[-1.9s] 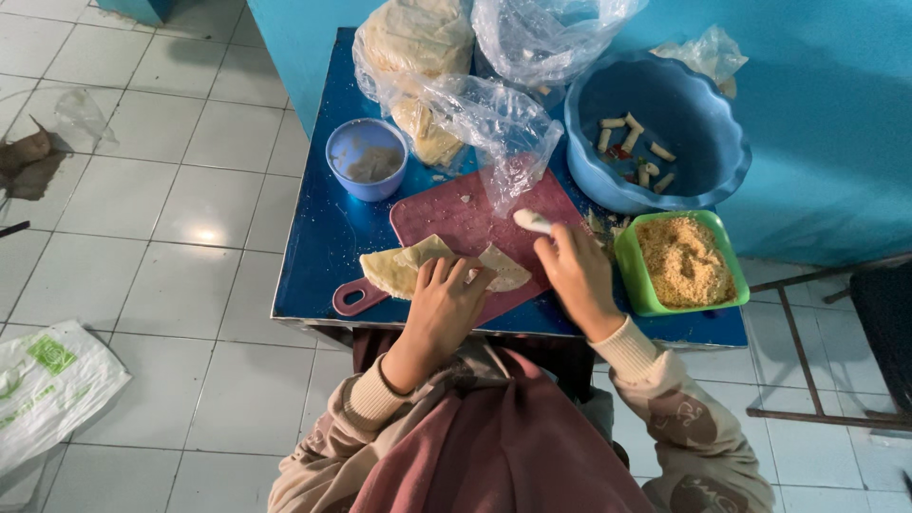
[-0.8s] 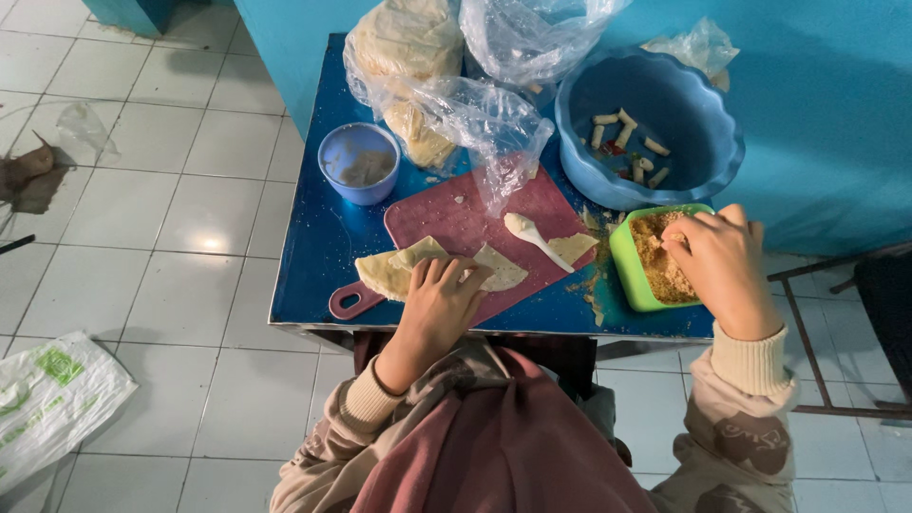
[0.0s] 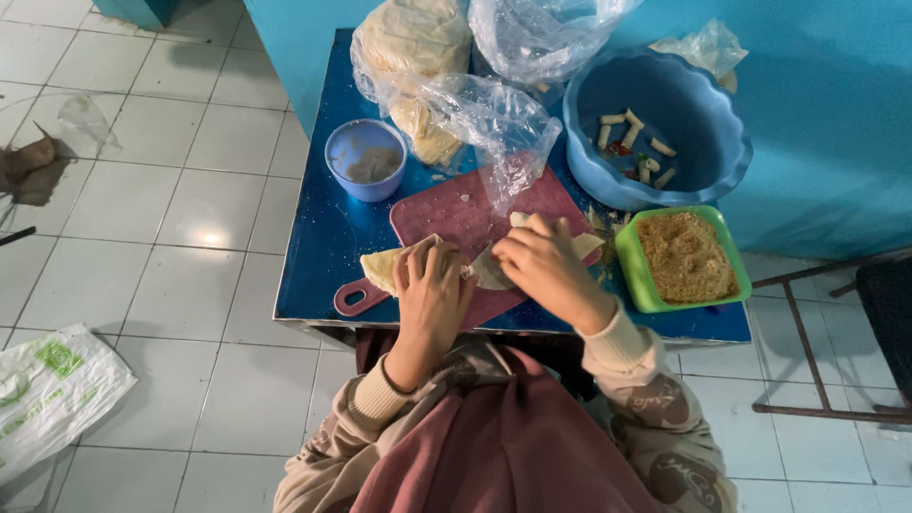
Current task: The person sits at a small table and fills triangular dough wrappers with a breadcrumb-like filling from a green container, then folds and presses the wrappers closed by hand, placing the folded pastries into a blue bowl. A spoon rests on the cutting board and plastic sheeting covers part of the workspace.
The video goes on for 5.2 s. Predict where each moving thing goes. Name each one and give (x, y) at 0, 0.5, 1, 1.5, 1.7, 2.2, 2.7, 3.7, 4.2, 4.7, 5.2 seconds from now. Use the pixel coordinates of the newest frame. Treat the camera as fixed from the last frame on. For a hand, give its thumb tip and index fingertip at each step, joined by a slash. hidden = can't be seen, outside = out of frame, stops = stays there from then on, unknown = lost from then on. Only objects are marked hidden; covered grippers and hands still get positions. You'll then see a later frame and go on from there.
triangular dough wrapper: (489, 271) (489, 267) (489, 266) (497, 266) (497, 265) (493, 262) (493, 260) (490, 253) (496, 251) (491, 246) (483, 244)
left hand: (473, 278)/(464, 257) (473, 275)/(465, 266) (485, 272)/(466, 257) (488, 275)/(478, 262) (487, 278)/(486, 265) (487, 274)/(477, 256) (482, 287)/(486, 267) (486, 259)/(482, 238) (487, 265)/(486, 249) (476, 271)/(486, 244) (456, 279)/(453, 251)
right hand: (499, 264)/(499, 256) (500, 277)/(505, 264) (502, 272)/(505, 260) (519, 270)/(524, 257) (515, 270)/(519, 256) (501, 281)/(505, 264) (497, 293)/(497, 269) (499, 271)/(497, 258) (515, 269)/(508, 252) (510, 284)/(499, 248) (502, 257)/(491, 227)

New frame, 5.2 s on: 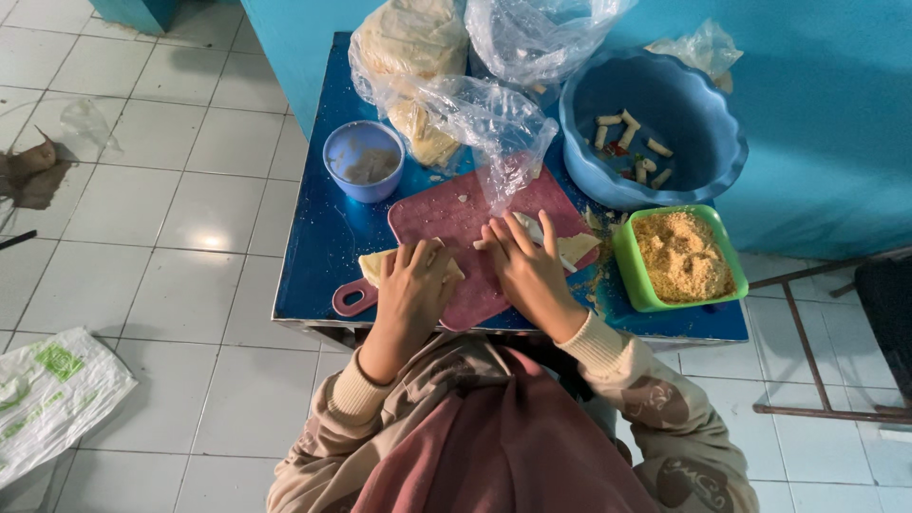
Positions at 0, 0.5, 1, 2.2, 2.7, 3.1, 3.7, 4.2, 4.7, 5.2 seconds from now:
white plastic spoon: (534, 232) (534, 232) (534, 232) (534, 232) (530, 230) (534, 234) (525, 242) (521, 233) (515, 242) (519, 229)
triangular dough wrapper: (482, 245) (506, 251) hidden hidden hidden hidden hidden hidden hidden hidden
triangular dough wrapper: hidden hidden hidden (468, 264) (496, 275) (506, 276) stops
triangular dough wrapper: hidden hidden hidden (432, 248) (447, 262) (431, 256) stops
left hand: (454, 279)/(452, 252) (458, 264)/(448, 257) (462, 255)/(461, 247) (412, 234)/(421, 234) (459, 269)/(445, 254) (481, 294)/(490, 277) (483, 295)/(489, 279) (477, 300)/(491, 273) stops
right hand: (501, 258)/(490, 228) (515, 252)/(519, 241) (497, 271)/(496, 256) (487, 259)/(499, 245) (522, 258)/(536, 235) (541, 247)/(545, 225) (538, 248)/(535, 231) (535, 239)/(531, 227) (528, 247)/(524, 234) (530, 237)/(527, 224)

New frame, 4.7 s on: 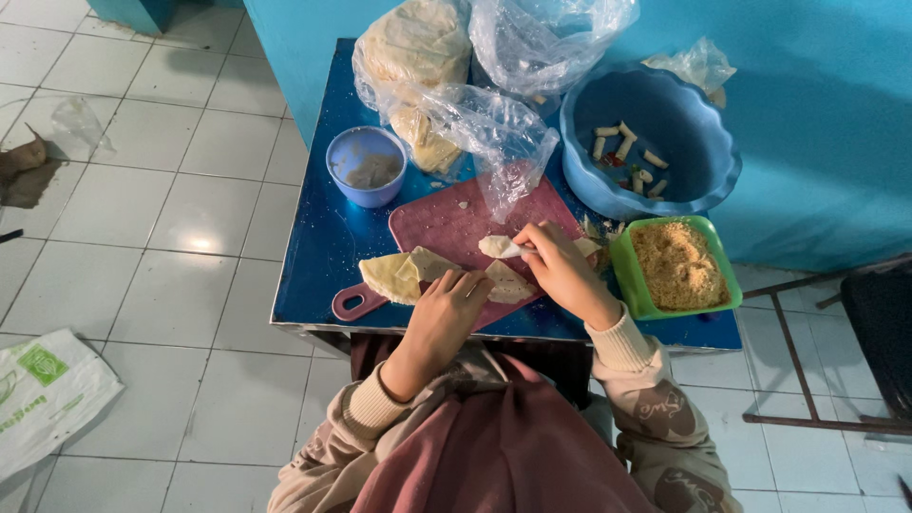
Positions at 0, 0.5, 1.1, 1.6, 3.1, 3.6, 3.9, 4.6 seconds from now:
white plastic spoon: (514, 249) (518, 237) (524, 258) (520, 258) (536, 235) stops
left hand: (474, 307)/(488, 279) (475, 305)/(490, 276) (474, 304)/(487, 277) (477, 302)/(488, 278) (470, 299)/(479, 274) (466, 304)/(480, 272) (462, 300)/(477, 271) (463, 287)/(464, 261)
right hand: (525, 255)/(522, 242) (528, 244)/(525, 232) (548, 271)/(524, 256) (538, 276)/(514, 262) (542, 265)/(537, 256) (646, 247)/(647, 238) (639, 264)/(641, 248) (652, 250)/(656, 251)

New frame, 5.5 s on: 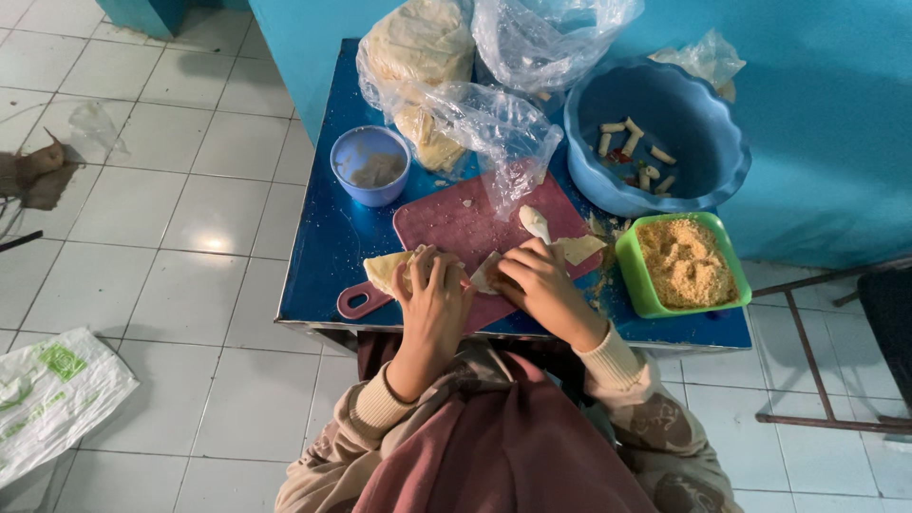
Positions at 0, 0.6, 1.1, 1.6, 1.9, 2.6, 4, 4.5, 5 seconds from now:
triangular dough wrapper: (487, 274) (492, 272) (502, 274) (499, 271) (495, 269) (495, 266) (496, 259) (492, 255) (488, 251)
triangular dough wrapper: (431, 257) (431, 257) (431, 257) (431, 257) (431, 257) (431, 257) (431, 257) (431, 257) (450, 266)
left hand: (472, 288)/(461, 272) (478, 281)/(469, 270) (486, 283)/(487, 267) (493, 285)/(492, 265) (494, 279)/(481, 272) (488, 282)/(486, 268) (489, 277)/(490, 261) (476, 280)/(483, 251) (457, 274)/(450, 263)
right hand: (498, 289)/(497, 274) (496, 280)/(498, 262) (519, 278)/(527, 268) (511, 274)/(510, 263) (505, 292)/(500, 273) (501, 300)/(502, 274) (517, 281)/(511, 258) (513, 288)/(499, 255) (507, 266)/(492, 237)

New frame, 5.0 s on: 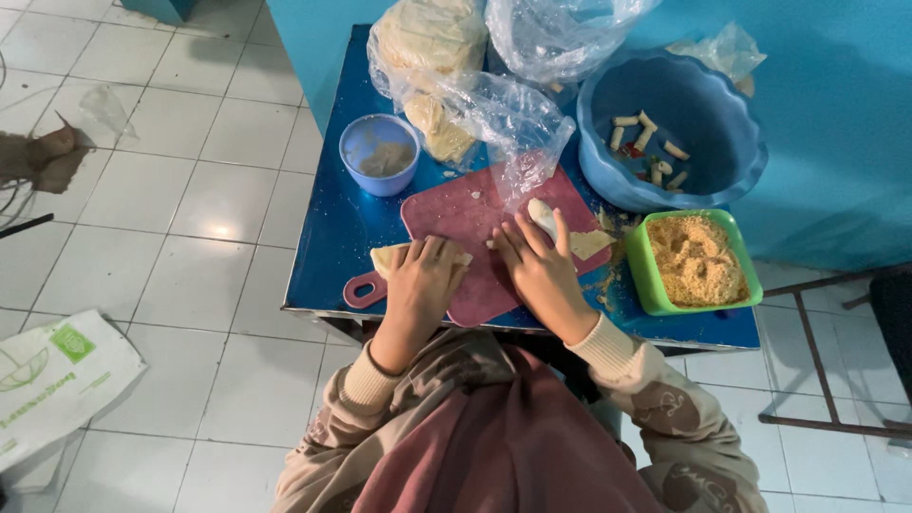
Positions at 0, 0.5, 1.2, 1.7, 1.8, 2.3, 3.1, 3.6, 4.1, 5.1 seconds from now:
white plastic spoon: (547, 222) (547, 222) (540, 229) (526, 242) (523, 246) (524, 241) (528, 245) (557, 217) (546, 226) (546, 226)
triangular dough wrapper: (494, 244) (593, 202) (680, 163) stops
triangular dough wrapper: (457, 258) (468, 256) (500, 261) (506, 262) stops
left hand: (463, 266)/(456, 255) (471, 265)/(467, 258) (472, 275)/(478, 257) (491, 278)/(492, 263) (490, 277)/(490, 264) (479, 279)/(488, 262) (475, 281)/(488, 261) (472, 281)/(490, 262) (488, 278)/(487, 269) (490, 265)/(481, 259)
right hand: (514, 260)/(500, 230) (609, 213)/(604, 190) (553, 243)/(549, 224) (539, 268)/(517, 247) (520, 267)/(517, 250) (534, 264)/(520, 245) (531, 266)/(518, 248) (567, 239)/(564, 231) (629, 243)/(628, 237) (666, 246)/(671, 245)

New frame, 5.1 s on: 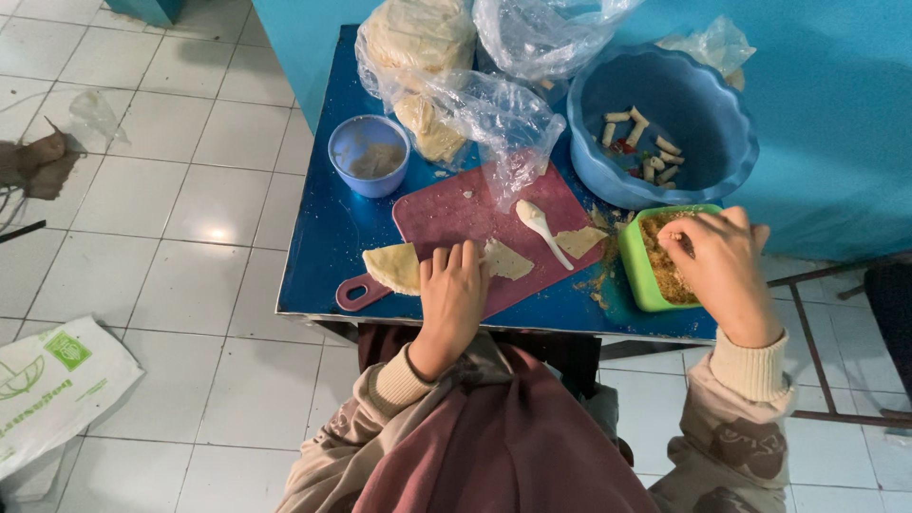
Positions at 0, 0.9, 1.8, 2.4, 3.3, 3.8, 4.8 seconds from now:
left hand: (485, 264)/(476, 258) (494, 274)/(475, 261) (494, 275)/(488, 258) (494, 269)/(485, 262) (486, 269)/(481, 264) (496, 261)/(487, 255) (492, 262)/(494, 240)
right hand: (661, 242)/(665, 240) (504, 274)/(502, 258) (520, 265)/(529, 256) (507, 270)/(510, 254) (501, 283)/(503, 262) (511, 262)/(513, 255) (508, 268)/(501, 253)

